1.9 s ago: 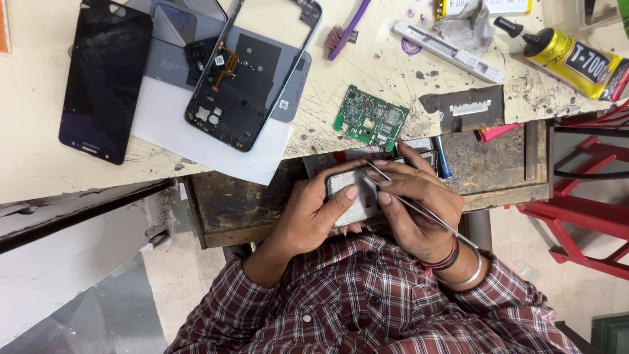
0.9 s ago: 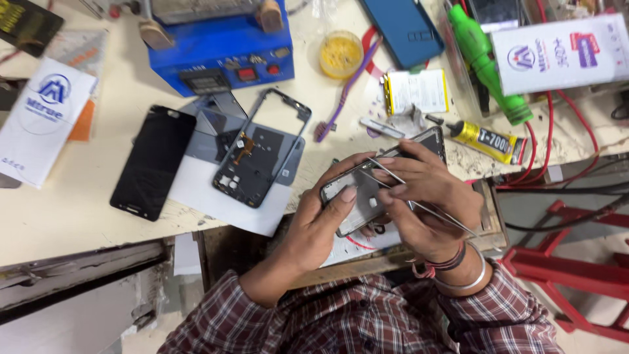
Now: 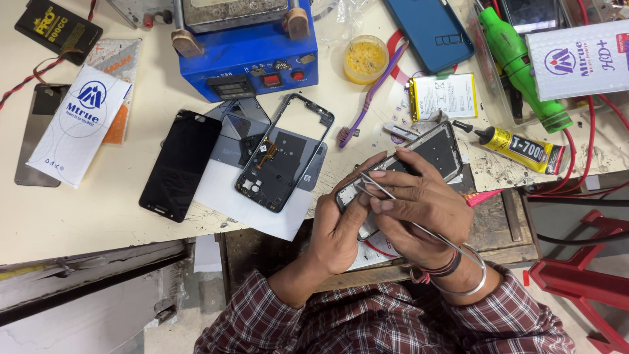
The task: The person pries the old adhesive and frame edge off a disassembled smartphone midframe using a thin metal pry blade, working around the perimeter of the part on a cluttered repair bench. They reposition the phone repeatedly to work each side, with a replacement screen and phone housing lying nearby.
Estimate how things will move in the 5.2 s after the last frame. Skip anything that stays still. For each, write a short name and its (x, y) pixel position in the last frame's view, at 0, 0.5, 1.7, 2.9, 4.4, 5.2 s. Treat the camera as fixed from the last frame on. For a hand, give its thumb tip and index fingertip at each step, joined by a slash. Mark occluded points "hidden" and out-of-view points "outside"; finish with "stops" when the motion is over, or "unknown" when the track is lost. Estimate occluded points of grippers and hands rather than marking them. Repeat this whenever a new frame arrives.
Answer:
silver and black phone midframe: (399, 179) (398, 180) (391, 177) (392, 176) (396, 172) (400, 166)
long metal tweezers: (418, 218) (429, 210) (418, 216) (419, 217) (423, 219) (438, 210)
left hand: (368, 192)/(382, 157) (366, 194)/(381, 160) (357, 190)/(373, 155) (357, 191)/(371, 153) (357, 187)/(374, 149) (361, 186)/(377, 146)
right hand: (371, 204)/(384, 206) (385, 187)/(396, 193) (368, 196)/(382, 196) (368, 197)/(385, 199) (370, 197)/(386, 195) (380, 182)/(395, 184)

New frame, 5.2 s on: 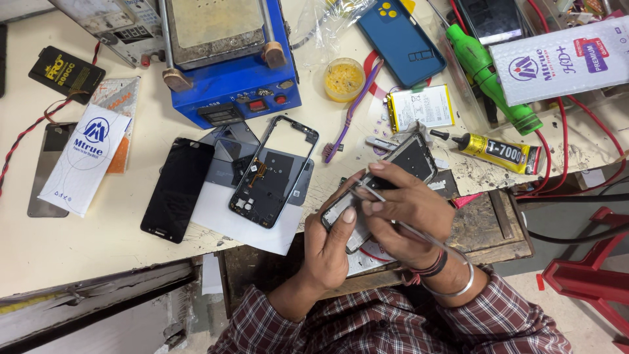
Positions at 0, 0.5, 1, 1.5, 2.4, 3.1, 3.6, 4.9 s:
silver and black phone midframe: (378, 191) (375, 185) (373, 185) (365, 179) (357, 251) (356, 276) (364, 249) (370, 251)
long metal tweezers: (411, 225) (406, 222) (407, 215) (398, 209) (392, 264) (415, 292) (394, 259) (390, 265)
left hand: (348, 209)/(360, 174) (344, 203)/(358, 168) (341, 202)/(354, 168) (333, 196)/(346, 162) (335, 259)/(346, 239) (333, 290)/(344, 270) (349, 264)/(347, 248) (354, 270)/(351, 254)
right hand: (364, 204)/(376, 205) (360, 204)/(376, 205) (361, 193)/(376, 195) (352, 187)/(366, 189) (361, 257)/(368, 255) (388, 290)/(394, 287) (368, 257)/(372, 258) (360, 256)/(365, 256)

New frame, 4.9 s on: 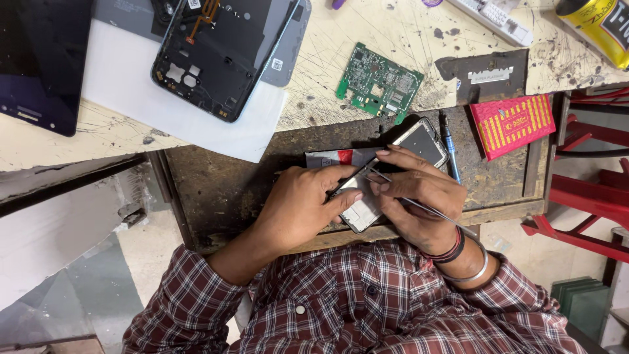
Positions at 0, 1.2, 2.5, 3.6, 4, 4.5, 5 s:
long metal tweezers: (423, 204) (430, 186) (431, 187) (435, 192) (432, 198) (433, 194) (447, 192)
right hand: (375, 184)/(385, 187) (389, 172)/(400, 174) (393, 171)/(404, 176) (392, 179)/(401, 181) (384, 185)/(397, 189) (388, 180)/(398, 184) (395, 172)/(407, 177)

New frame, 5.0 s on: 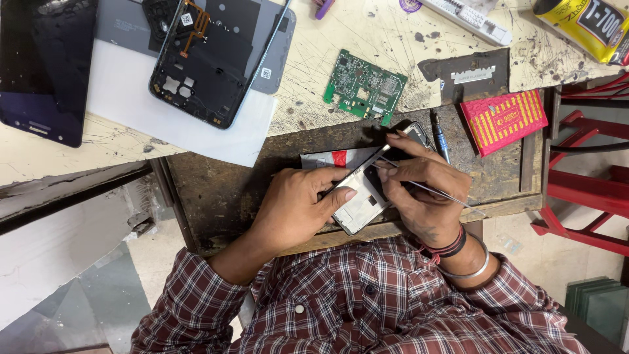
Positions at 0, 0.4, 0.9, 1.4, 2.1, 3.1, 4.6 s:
silver and black phone midframe: (379, 179) (377, 185) (383, 198) (388, 132) (318, 12) (330, 60) outside
long metal tweezers: (432, 189) (439, 181) (465, 190) (596, 124) (598, 76) (589, 8) (242, 127)
white paper sheet: (181, 112) (181, 112) (181, 112) (181, 112) (181, 112) (181, 112) (198, 118)
left hand: (353, 193)/(350, 176) (353, 194)/(350, 175) (358, 207)/(357, 186) (346, 126)/(346, 92) (331, 96)/outside (325, 128)/(270, 22) outside
right hand: (383, 171)/(394, 176) (393, 165)/(403, 169) (424, 173)/(441, 177) (497, 86)/(538, 89) (577, 39)/(561, 13) outside (212, 158)/(207, 137)

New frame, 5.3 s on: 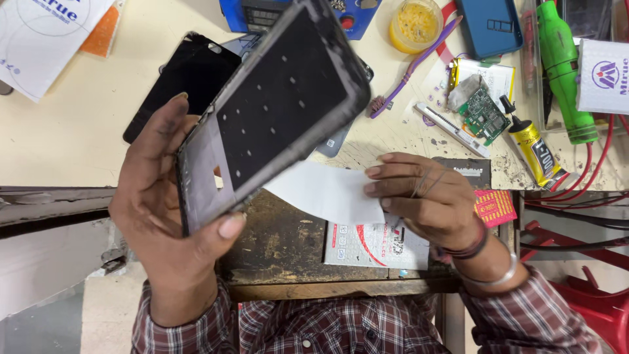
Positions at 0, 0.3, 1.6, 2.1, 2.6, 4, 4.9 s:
silver and black phone midframe: (265, 113) (358, 190) (389, 162) (347, 134) (390, 161) (387, 146) (390, 143)
long metal tweezers: (421, 192) (477, 147) (475, 182) (474, 195) (530, 199) (463, 176) (470, 169)
white paper sheet: (329, 192) (329, 141) (418, 181) (385, 173) hidden hidden hidden
left hand: (238, 208)/(176, 115) (312, 256)/(270, 141) (367, 203)/(349, 121) (338, 176)/(304, 102) (372, 199)/(364, 121) (369, 178)/(363, 119) (371, 175)/(362, 116)
right hand: (387, 201)/(393, 199) (453, 168)/(443, 149) (434, 193)/(458, 162) (443, 188)/(457, 182) (509, 189)/(509, 165) (432, 170)/(454, 162) (439, 161)/(459, 152)

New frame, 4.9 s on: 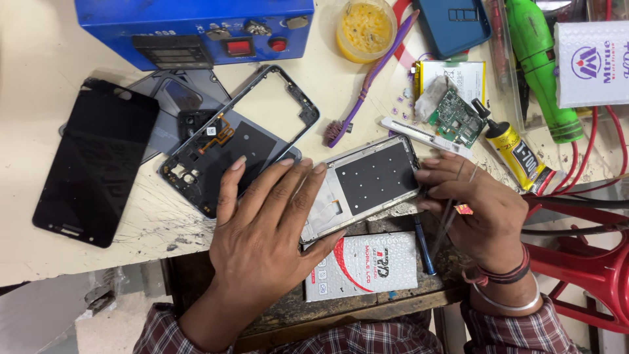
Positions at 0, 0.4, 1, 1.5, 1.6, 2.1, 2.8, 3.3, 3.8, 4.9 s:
silver and black phone midframe: (356, 189) (346, 190) (340, 186) (336, 187) stops
long metal tweezers: (452, 208) (513, 231) (421, 181) (346, 192) (346, 192) (345, 198) (348, 199) (346, 193) (350, 190) (349, 199)
left hand: (338, 232)/(316, 168) (335, 240)/(333, 216) (330, 224)/(333, 210) (324, 226)/(322, 217) (321, 231)/(321, 220) (322, 231)/(319, 223) (322, 232)/(318, 225) (322, 235)/(322, 223) (320, 235)/(320, 225) (323, 236)/(321, 230)
right hand: (416, 199)/(438, 188) (466, 215)/(442, 183) (353, 191)/(355, 172) (295, 196)/(295, 185) (293, 195)/(293, 184) (292, 195)/(290, 189) (293, 195)/(293, 187) (297, 193)/(301, 182) (301, 189)/(307, 181) (293, 203)/(293, 193)

